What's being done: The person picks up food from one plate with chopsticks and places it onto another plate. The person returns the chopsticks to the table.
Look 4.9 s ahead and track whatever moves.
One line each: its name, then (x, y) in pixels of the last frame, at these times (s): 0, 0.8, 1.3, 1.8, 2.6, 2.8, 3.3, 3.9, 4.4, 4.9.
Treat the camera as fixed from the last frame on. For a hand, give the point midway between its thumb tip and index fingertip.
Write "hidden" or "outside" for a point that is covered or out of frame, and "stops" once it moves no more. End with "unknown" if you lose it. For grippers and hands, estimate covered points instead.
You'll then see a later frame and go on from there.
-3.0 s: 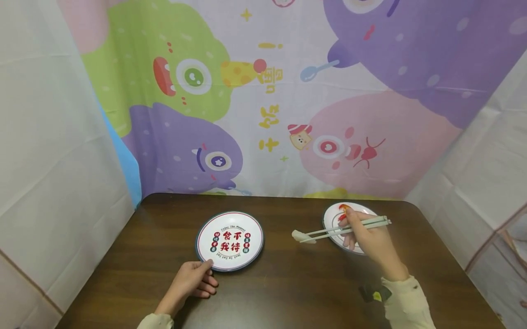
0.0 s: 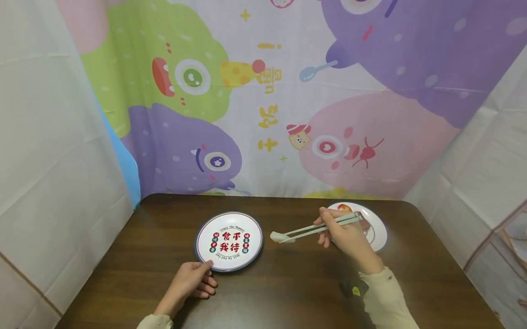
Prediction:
pale green chopsticks: (319, 228) (313, 229) (309, 230) (307, 230) (302, 231) (300, 231) (297, 231) (294, 231) (289, 230) (285, 229)
pale cream food slice: (280, 238) (275, 241) (271, 241) (270, 242) (263, 242) (261, 243) (259, 245) (257, 245) (252, 245) (250, 245)
right hand: (311, 215) (306, 217) (302, 217) (301, 218) (294, 218) (294, 218) (290, 218) (288, 218) (284, 217) (281, 216)

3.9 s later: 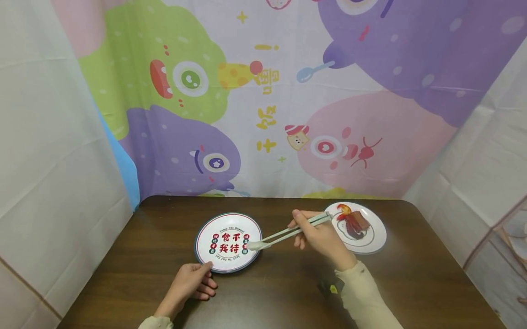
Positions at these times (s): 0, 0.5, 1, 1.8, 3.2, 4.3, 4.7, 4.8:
pale green chopsticks: (293, 231) (289, 230) (284, 230) (281, 232) (275, 234) (270, 237) stops
pale cream food slice: (256, 246) (252, 246) (249, 245) (247, 247) (242, 250) (238, 250) stops
right hand: (287, 219) (283, 217) (280, 216) (276, 218) (269, 222) (265, 228) stops

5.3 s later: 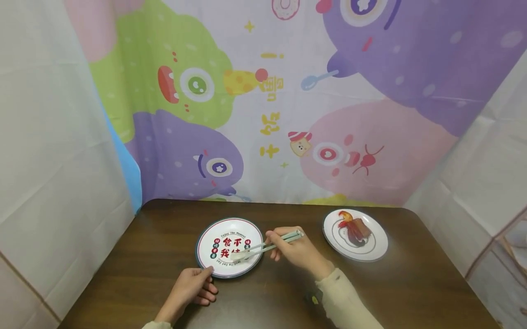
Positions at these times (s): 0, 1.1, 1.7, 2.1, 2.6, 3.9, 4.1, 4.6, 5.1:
pale green chopsticks: (268, 246) (268, 250) (269, 252) (269, 253) (267, 252) (307, 250) (317, 248) (337, 243) (353, 238)
right hand: (264, 238) (263, 241) (264, 244) (262, 245) (262, 244) (300, 237) (309, 238) (328, 234) (345, 227)

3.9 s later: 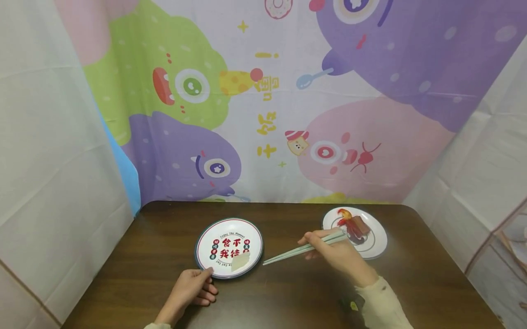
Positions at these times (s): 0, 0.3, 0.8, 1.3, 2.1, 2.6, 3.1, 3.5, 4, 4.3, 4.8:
pale green chopsticks: (306, 249) (315, 247) (336, 241) (351, 236) (392, 234) (410, 239) (420, 239) (412, 241) (403, 241) (402, 241) (396, 240)
right hand: (298, 236) (307, 237) (327, 232) (343, 226) (384, 222) (402, 228) (406, 227) (399, 230) (390, 231) (390, 230) (385, 230)

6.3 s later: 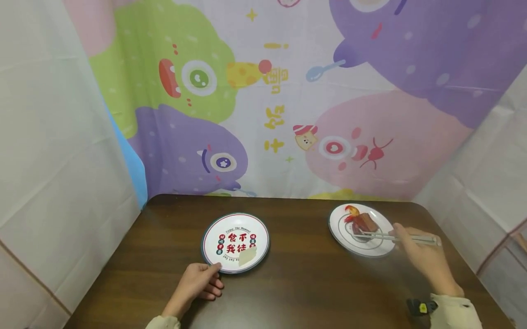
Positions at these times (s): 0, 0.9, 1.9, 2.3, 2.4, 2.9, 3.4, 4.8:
pale green chopsticks: (396, 238) (402, 237) (404, 236) (404, 235) (404, 235) (401, 235) (397, 236) (385, 235)
dark red food piece: (359, 229) (355, 227) (351, 228) (350, 229) (350, 229) (347, 229) (344, 229) (334, 231)
right hand: (385, 226) (392, 225) (393, 224) (390, 224) (391, 224) (390, 222) (386, 223) (373, 223)

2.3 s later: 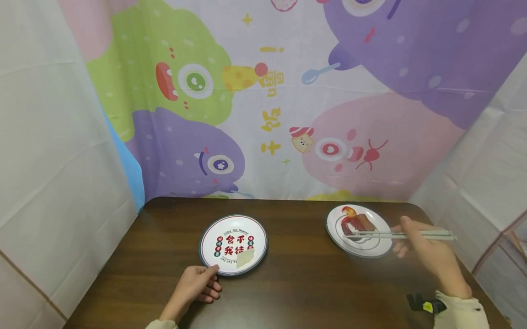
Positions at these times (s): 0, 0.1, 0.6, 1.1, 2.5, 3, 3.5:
pale green chopsticks: (399, 235) (399, 235) (397, 235) (393, 236) (381, 235) (376, 235) (370, 233)
dark red food piece: (347, 229) (347, 229) (344, 229) (341, 229) (331, 232) (327, 231) (321, 229)
right hand: (386, 224) (387, 224) (386, 222) (382, 224) (370, 223) (366, 222) (359, 220)

